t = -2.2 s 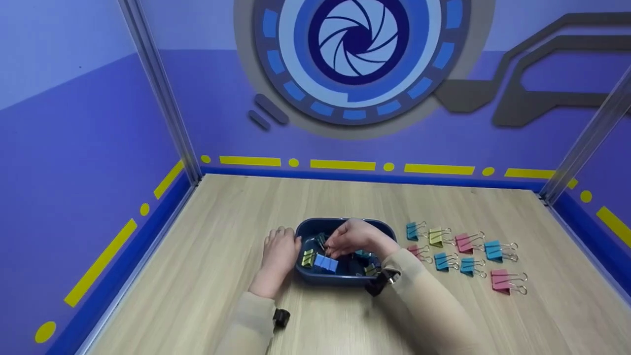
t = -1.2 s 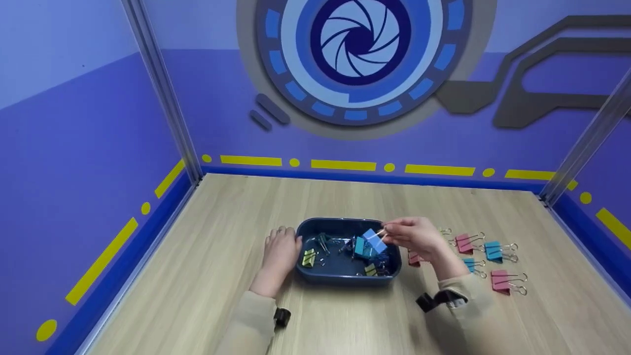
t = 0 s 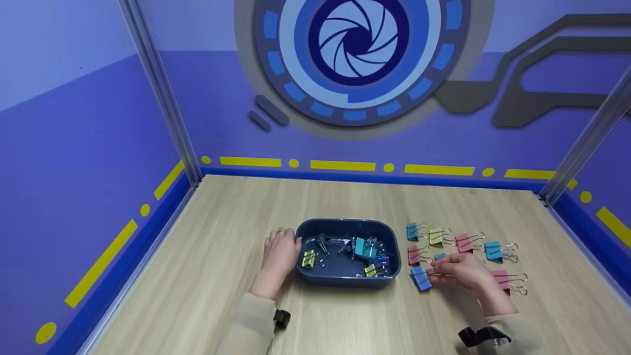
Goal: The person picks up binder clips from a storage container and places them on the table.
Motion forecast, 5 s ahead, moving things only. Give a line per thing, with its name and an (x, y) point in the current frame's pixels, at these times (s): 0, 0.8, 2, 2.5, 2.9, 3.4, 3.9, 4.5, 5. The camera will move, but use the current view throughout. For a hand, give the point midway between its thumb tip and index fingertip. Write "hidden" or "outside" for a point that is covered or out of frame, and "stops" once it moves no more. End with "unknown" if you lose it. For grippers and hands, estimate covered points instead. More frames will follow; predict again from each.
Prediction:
yellow binder clip: (309, 259) (309, 259) (309, 259) (309, 259) (309, 259) (307, 259) (308, 263) (313, 261) (322, 253)
right hand: (432, 271) (433, 268) (377, 236) (338, 246) (326, 252) (317, 255) (317, 258) (326, 256) (337, 249)

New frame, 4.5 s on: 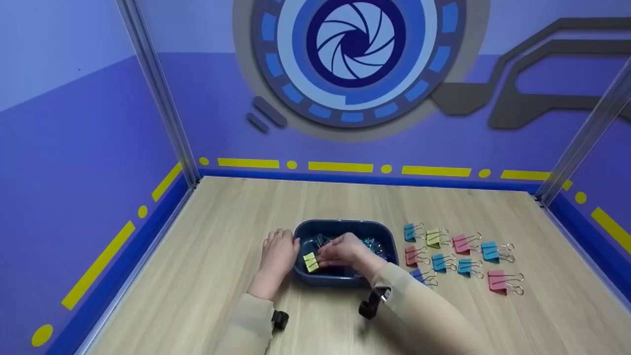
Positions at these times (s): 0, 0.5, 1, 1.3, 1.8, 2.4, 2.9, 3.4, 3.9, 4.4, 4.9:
yellow binder clip: (312, 262) (320, 254) (356, 246) (386, 252) (441, 273) (451, 287) stops
right hand: (324, 257) (335, 250) (371, 244) (401, 250) (455, 271) (466, 285) (460, 282) (455, 257) (374, 247) (335, 252) (327, 256)

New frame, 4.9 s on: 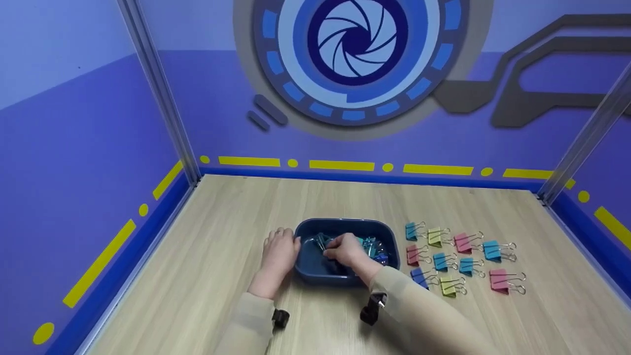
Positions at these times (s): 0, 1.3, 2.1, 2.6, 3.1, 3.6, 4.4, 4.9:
teal binder clip: (320, 241) (312, 247) (339, 235) (384, 239) (440, 254) (482, 284) (483, 298) (483, 298)
right hand: (328, 255) (327, 249) (358, 237) (403, 241) (458, 257) (500, 286) (500, 295) (501, 292)

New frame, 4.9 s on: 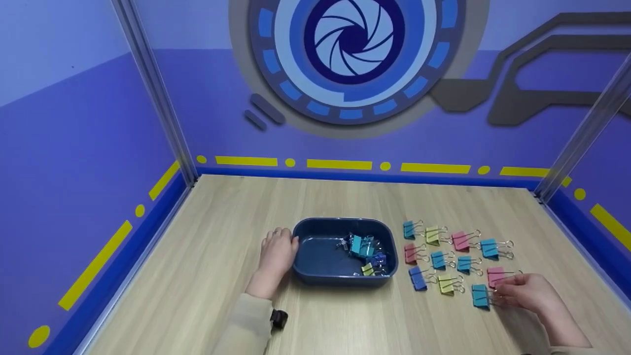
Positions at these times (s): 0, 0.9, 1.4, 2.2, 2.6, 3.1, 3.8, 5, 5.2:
teal binder clip: (356, 245) (356, 245) (356, 245) (346, 246) (340, 247) (337, 246) (343, 240) (429, 250) (447, 255)
dark blue binder clip: (347, 244) (347, 244) (347, 244) (337, 241) (330, 239) (322, 240) stops
right hand: (498, 290) (431, 243) (376, 233) (352, 239) (351, 243) (351, 243) (359, 237) (446, 248) (466, 255)

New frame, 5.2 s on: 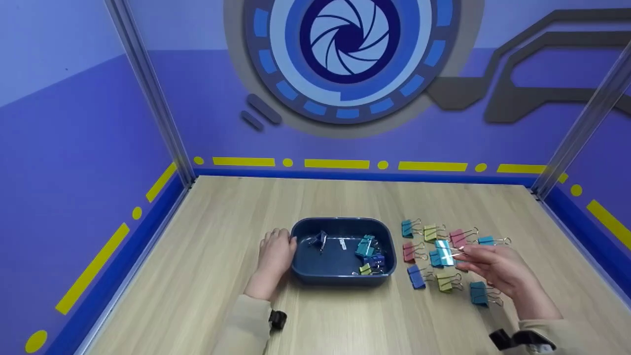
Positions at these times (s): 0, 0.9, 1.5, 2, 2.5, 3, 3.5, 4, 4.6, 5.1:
teal binder clip: (445, 253) (517, 299) stops
teal binder clip: (364, 248) (364, 248) (364, 248) (364, 248) (364, 248) (364, 248) (364, 248) (359, 252) (352, 262) (347, 258)
right hand: (464, 252) (532, 295) (526, 298) unknown

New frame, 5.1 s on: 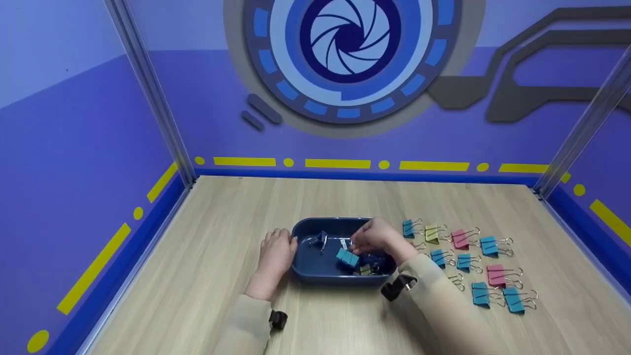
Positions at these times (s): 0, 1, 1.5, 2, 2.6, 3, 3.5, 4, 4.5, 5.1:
teal binder clip: (348, 258) (395, 259) (425, 292) (427, 305) (427, 305) (427, 307) (427, 307) (427, 307) hidden hidden
right hand: (357, 245) (404, 246) (433, 278) (436, 291) (436, 291) (441, 277) (410, 244) (376, 238) (364, 244) (360, 248)

